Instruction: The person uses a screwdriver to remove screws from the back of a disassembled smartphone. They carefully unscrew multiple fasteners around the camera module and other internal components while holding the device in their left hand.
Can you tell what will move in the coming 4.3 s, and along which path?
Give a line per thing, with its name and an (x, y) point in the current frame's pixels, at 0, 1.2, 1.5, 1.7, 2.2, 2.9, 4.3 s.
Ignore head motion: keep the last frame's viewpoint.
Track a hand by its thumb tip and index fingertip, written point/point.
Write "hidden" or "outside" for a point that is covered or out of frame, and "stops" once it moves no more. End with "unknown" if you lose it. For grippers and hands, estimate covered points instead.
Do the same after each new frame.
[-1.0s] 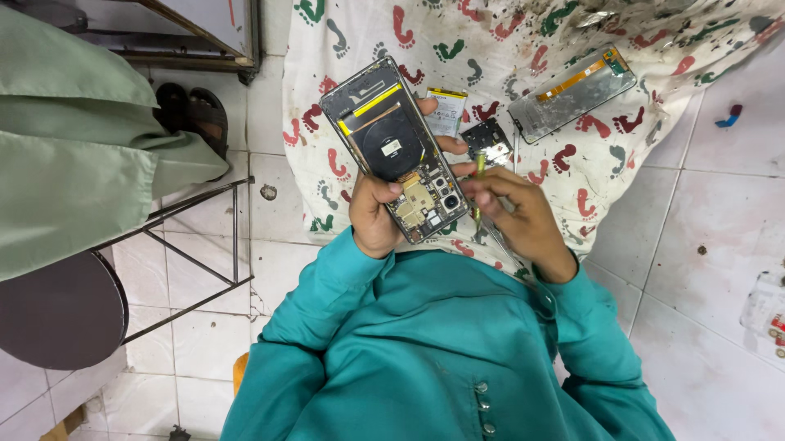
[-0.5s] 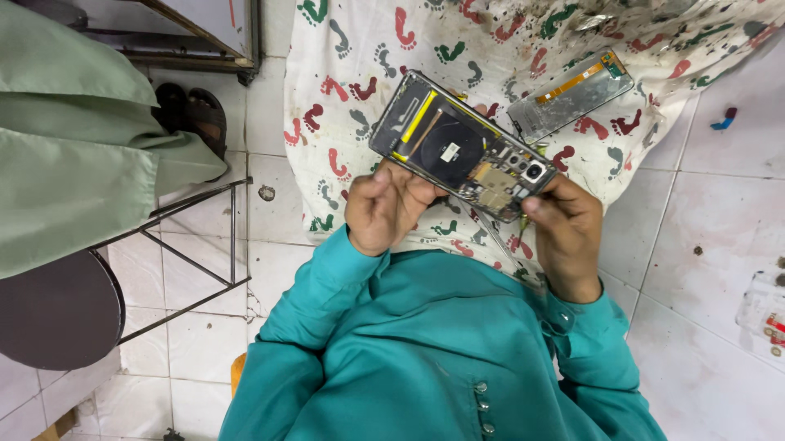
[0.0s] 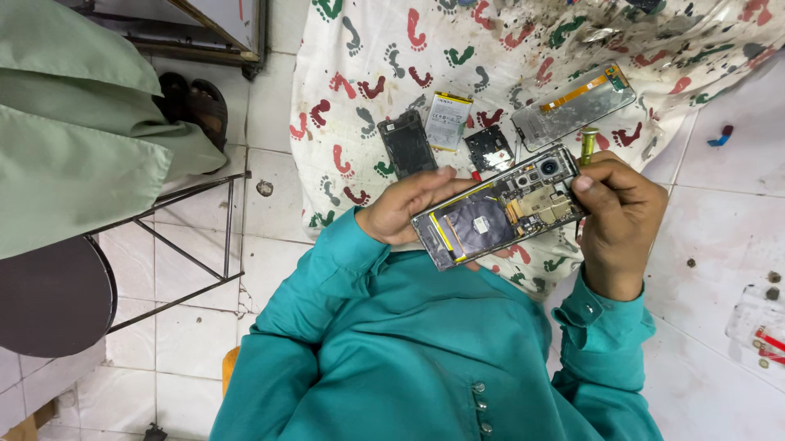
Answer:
smartphone with exposed internals: (500, 208) (533, 239) (537, 238) (540, 242) (529, 219) (493, 229) (469, 241)
yellow-green screwdriver: (584, 169) (579, 196) (578, 198) (582, 201) (575, 204) (567, 254) (555, 302)
left hand: (445, 169)/(498, 194) (513, 270)/(545, 217) (515, 268)/(546, 215) (513, 274)/(547, 220) (508, 260)/(534, 202) (440, 207)/(523, 179) (432, 265)/(480, 213)
right hand: (582, 183)/(573, 189) (516, 253)/(552, 198) (518, 251)/(549, 197) (517, 255)/(557, 195) (521, 231)/(550, 189) (506, 264)/(532, 237) (494, 325)/(517, 282)

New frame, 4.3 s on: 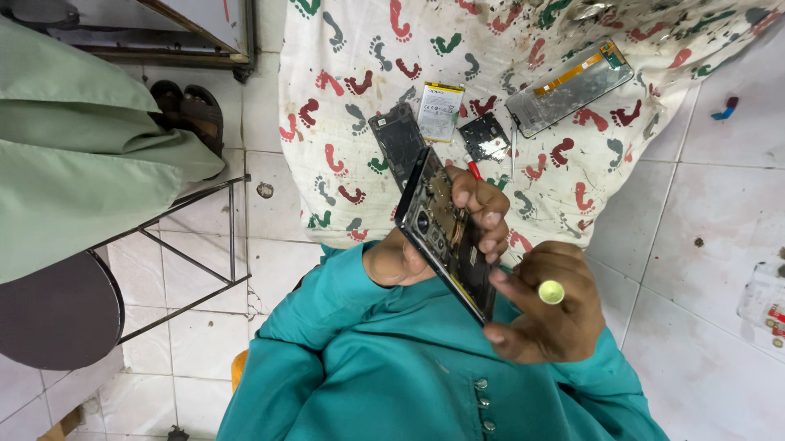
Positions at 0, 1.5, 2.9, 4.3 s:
smartphone with exposed internals: (451, 235) (441, 269) (447, 307) (464, 298)
yellow-green screwdriver: (543, 294) (510, 308) (522, 345) (550, 312)
left hand: (412, 262)/(461, 206) (448, 263)/(433, 262) (466, 313)/(441, 306) (472, 316)/(466, 301)
right hand: (483, 320)/(504, 274) (468, 321)/(481, 294) (475, 331)/(477, 335) (491, 330)/(514, 310)

